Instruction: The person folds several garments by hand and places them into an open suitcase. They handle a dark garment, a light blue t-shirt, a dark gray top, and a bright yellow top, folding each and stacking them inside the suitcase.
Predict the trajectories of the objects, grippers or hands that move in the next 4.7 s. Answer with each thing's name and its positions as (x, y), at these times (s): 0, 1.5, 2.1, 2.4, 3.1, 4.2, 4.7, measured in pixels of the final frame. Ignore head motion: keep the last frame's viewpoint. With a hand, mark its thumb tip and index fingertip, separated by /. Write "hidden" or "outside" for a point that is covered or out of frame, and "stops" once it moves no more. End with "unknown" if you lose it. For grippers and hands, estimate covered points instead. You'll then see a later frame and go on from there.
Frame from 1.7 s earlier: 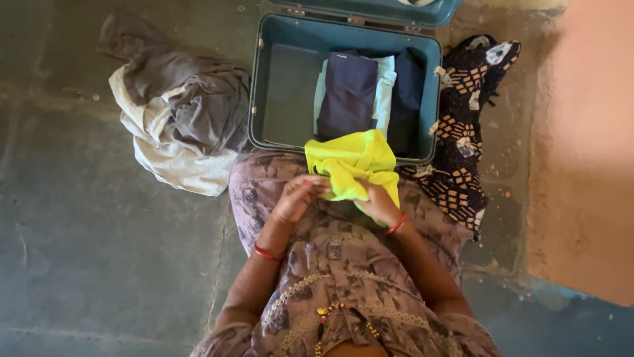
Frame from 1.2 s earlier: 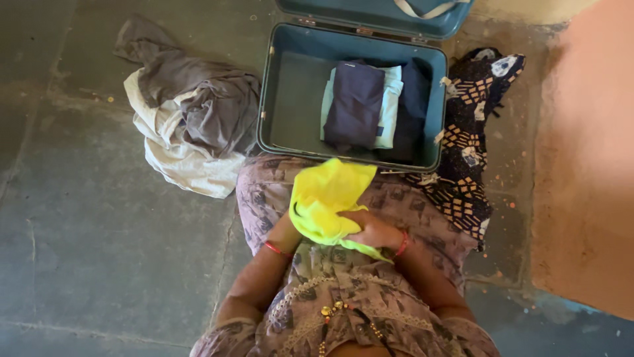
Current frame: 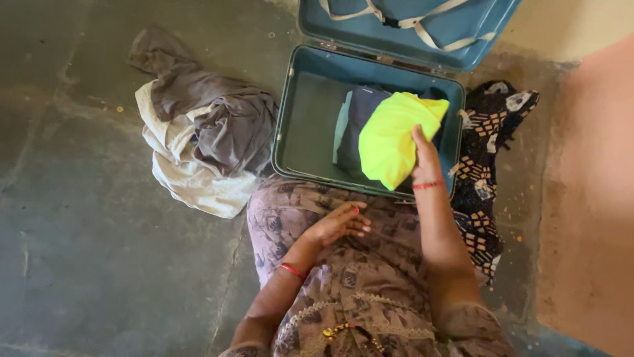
bright yellow top: (394, 137) (342, 127) (348, 131) stops
gray garment: (218, 107) (218, 107) (218, 107) (218, 107) (222, 108) (229, 120) (320, 242)
left hand: (354, 211)/(363, 206) (358, 213)/(366, 207) (361, 217)/(367, 212) (358, 223)/(362, 215) (252, 168)/(228, 152) (217, 149)/(217, 142) (384, 299)/(387, 285)
right hand: (416, 123)/(403, 113) (333, 152)/(340, 126) (360, 177)/(366, 171) (361, 175)/(365, 172) (363, 174)/(366, 172) (368, 172)/(371, 170) (367, 174)/(372, 166)

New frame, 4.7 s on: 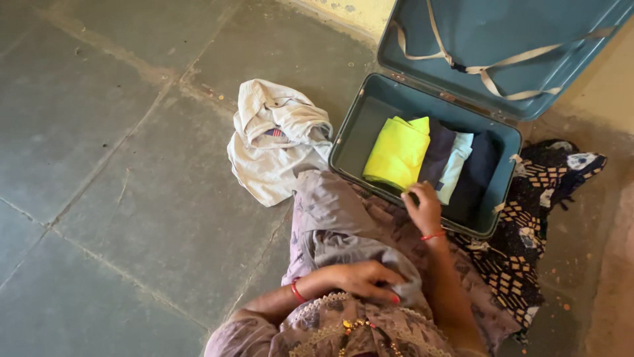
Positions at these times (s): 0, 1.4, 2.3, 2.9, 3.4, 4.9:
gray garment: (347, 233) (377, 267) (408, 219) (443, 225) (446, 238) (456, 265)
left hand: (394, 302)/(400, 292) (317, 167)/(320, 160) (365, 246)/(366, 234) (377, 253)/(378, 241) (404, 269)/(407, 228) (359, 234)/(369, 222)
right hand: (403, 193)/(409, 187) (511, 353)/(501, 348) (390, 235)/(392, 221) (524, 249)/(528, 242) (529, 292)/(524, 274) (580, 341)/(581, 333)

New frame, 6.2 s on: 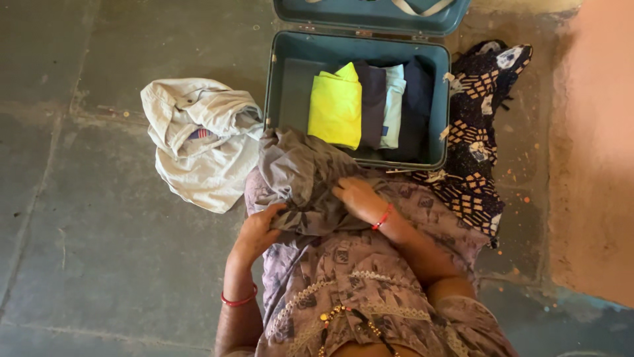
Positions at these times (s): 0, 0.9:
gray garment: (307, 183) (349, 194)
left hand: (278, 228)/(282, 204) (257, 199)/(258, 185)
right hand: (342, 197)/(331, 187) (472, 171)/(482, 166)

